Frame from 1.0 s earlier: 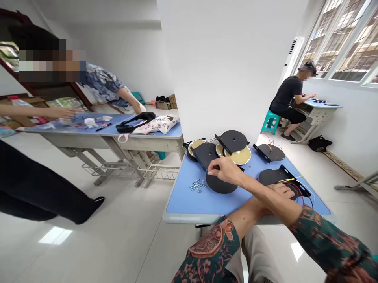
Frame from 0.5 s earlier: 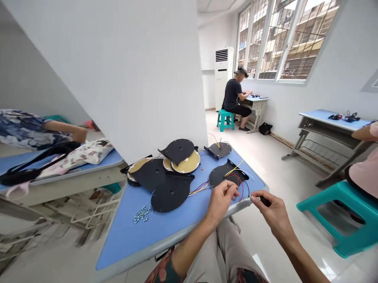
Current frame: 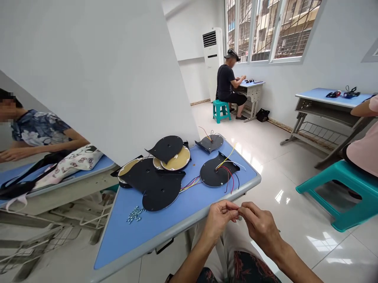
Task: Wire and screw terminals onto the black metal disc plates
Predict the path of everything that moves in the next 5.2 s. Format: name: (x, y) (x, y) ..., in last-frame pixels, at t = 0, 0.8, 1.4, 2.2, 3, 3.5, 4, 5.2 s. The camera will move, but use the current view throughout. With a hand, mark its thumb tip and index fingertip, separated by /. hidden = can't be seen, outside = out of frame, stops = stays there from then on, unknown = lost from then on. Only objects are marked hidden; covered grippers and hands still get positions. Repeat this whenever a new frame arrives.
black-handled screwdriver: (265, 221) (257, 208) (252, 210) (251, 204) (242, 150) (234, 156) (231, 156) (230, 157)
left hand: (241, 211)/(240, 210) (230, 218)/(231, 208) (230, 219)/(230, 210) (235, 219)/(236, 215) (234, 163)/(238, 160) (228, 168)/(231, 167) (226, 167)/(231, 164) (228, 164)/(231, 166)
right hand: (247, 210)/(238, 213) (278, 186)/(269, 203) (269, 191)/(262, 207) (265, 188)/(253, 197) (237, 141)/(240, 147) (229, 152)/(231, 156) (227, 151)/(230, 155) (228, 155)/(227, 157)

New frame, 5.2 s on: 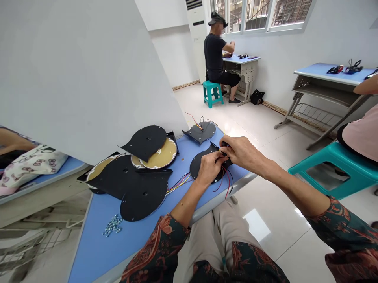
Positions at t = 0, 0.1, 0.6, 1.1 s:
black-handled screwdriver: (224, 150) (224, 150) (225, 150) (244, 160)
right hand: (222, 148)/(221, 150) (221, 148)/(222, 151) (222, 148)/(222, 151) (245, 158)/(246, 159)

